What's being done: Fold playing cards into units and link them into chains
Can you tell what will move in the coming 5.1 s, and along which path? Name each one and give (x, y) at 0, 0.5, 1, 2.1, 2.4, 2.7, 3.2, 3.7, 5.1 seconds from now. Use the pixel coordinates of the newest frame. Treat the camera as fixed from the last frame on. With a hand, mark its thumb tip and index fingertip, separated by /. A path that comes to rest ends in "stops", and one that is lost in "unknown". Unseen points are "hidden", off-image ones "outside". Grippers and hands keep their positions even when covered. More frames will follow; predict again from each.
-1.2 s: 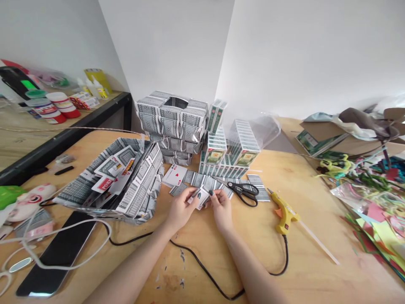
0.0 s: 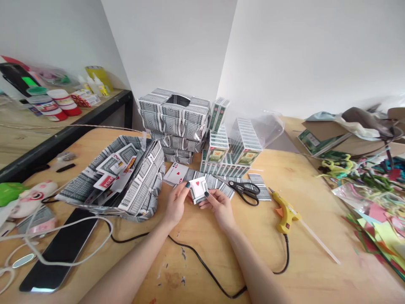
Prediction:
folded playing cards: (199, 190) (199, 195) (201, 200) (198, 206) (197, 209) (198, 202) (199, 202) (196, 205) (197, 207)
left hand: (190, 188)/(195, 189) (191, 192)/(195, 189) (194, 195)/(197, 193) (191, 197)/(196, 198) (192, 196)/(196, 202) (192, 189)/(198, 191) (197, 192)/(200, 193) (197, 192)/(198, 198) (198, 193)/(194, 205)
right hand: (208, 194)/(206, 195) (205, 195)/(205, 192) (208, 196)/(207, 195) (207, 199)/(204, 197) (201, 198)/(197, 205) (205, 195)/(201, 200) (203, 196)/(196, 197) (200, 200)/(195, 204) (202, 208)/(193, 207)

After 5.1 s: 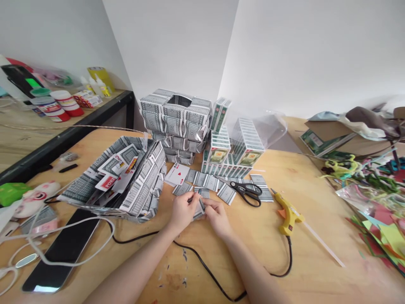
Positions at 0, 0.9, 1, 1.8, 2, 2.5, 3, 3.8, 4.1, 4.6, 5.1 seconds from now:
folded playing cards: (199, 208) (200, 198) (199, 198) (201, 203) (201, 201) (205, 201) (205, 202) (206, 203) (207, 191) (204, 198) (204, 202)
left hand: (199, 194)/(196, 206) (196, 192)/(198, 191) (195, 191)/(197, 190) (196, 195)/(200, 192) (198, 194)/(200, 191) (200, 197)/(204, 189) (201, 197)/(203, 194) (198, 200)/(204, 194) (203, 198)/(202, 185) (198, 195)/(200, 193) (202, 198)/(202, 197)
right hand: (204, 209)/(195, 208) (205, 199)/(201, 195) (205, 199)/(201, 198) (208, 202)/(202, 206) (208, 199)/(203, 200) (213, 195)/(210, 197) (212, 197)/(207, 198) (213, 197)/(207, 199) (216, 192)/(215, 194) (209, 197)/(208, 187) (211, 196)/(207, 197)

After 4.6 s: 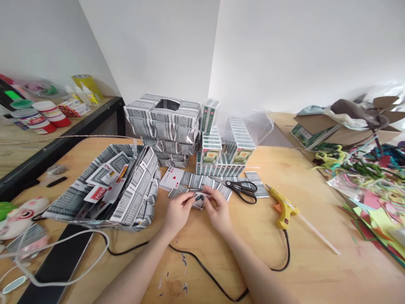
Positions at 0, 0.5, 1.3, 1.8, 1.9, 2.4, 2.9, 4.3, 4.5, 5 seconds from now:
right hand: (205, 199)/(203, 189) (206, 198)/(202, 199) (205, 201)/(199, 201) (204, 197)/(203, 198) (205, 197)/(204, 198) (209, 193)/(210, 197) (203, 198)/(202, 195) (207, 194)/(203, 194) (205, 197)/(203, 196) (207, 198)/(205, 199)

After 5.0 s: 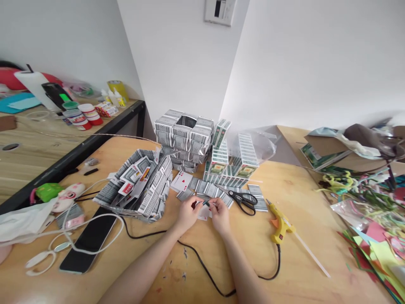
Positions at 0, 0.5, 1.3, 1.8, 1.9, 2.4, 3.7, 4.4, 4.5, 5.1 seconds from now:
left hand: (202, 203)/(203, 203) (200, 204)/(204, 201) (198, 209)/(204, 203) (199, 206)/(204, 201) (200, 205)/(204, 196) (202, 205)/(204, 193) (200, 202)/(201, 201) (199, 205)/(209, 198) (199, 206)/(210, 199) (199, 203)/(201, 202)
right hand: (211, 204)/(208, 204) (212, 205)/(209, 203) (214, 206)/(209, 205) (213, 204)/(210, 204) (214, 203)/(212, 203) (217, 201)/(215, 199) (210, 204)/(211, 205) (209, 204)/(206, 205) stops

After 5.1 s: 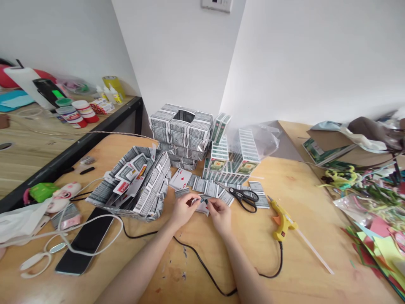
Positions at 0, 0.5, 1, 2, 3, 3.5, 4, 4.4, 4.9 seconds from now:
folded playing cards: (202, 206) (202, 207) (201, 205) (202, 208) (197, 233) (200, 202) (202, 197) (206, 202) (203, 200)
left hand: (199, 201)/(200, 200) (194, 200)/(201, 197) (196, 198)/(199, 198) (197, 201)/(199, 201) (193, 234)/(207, 216) (198, 203)/(201, 189) (201, 208)/(200, 189) (200, 215)/(204, 196) (200, 210)/(203, 193)
right hand: (208, 203)/(206, 203) (210, 203)/(207, 201) (210, 201)/(206, 200) (207, 203)/(197, 205) (203, 223)/(193, 224) (207, 203)/(201, 202) (210, 199)/(206, 196) (216, 194)/(209, 197) (209, 201)/(206, 191)

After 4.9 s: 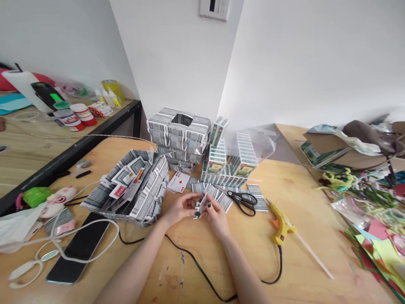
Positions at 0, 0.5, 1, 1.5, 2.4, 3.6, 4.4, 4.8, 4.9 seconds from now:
right hand: (207, 205)/(204, 194) (204, 204)/(203, 196) (206, 199)/(202, 202) (205, 199)/(202, 203) (202, 202)/(201, 206) (206, 205)/(202, 206) (208, 204)/(212, 192) (210, 200)/(207, 198) (209, 201)/(206, 198)

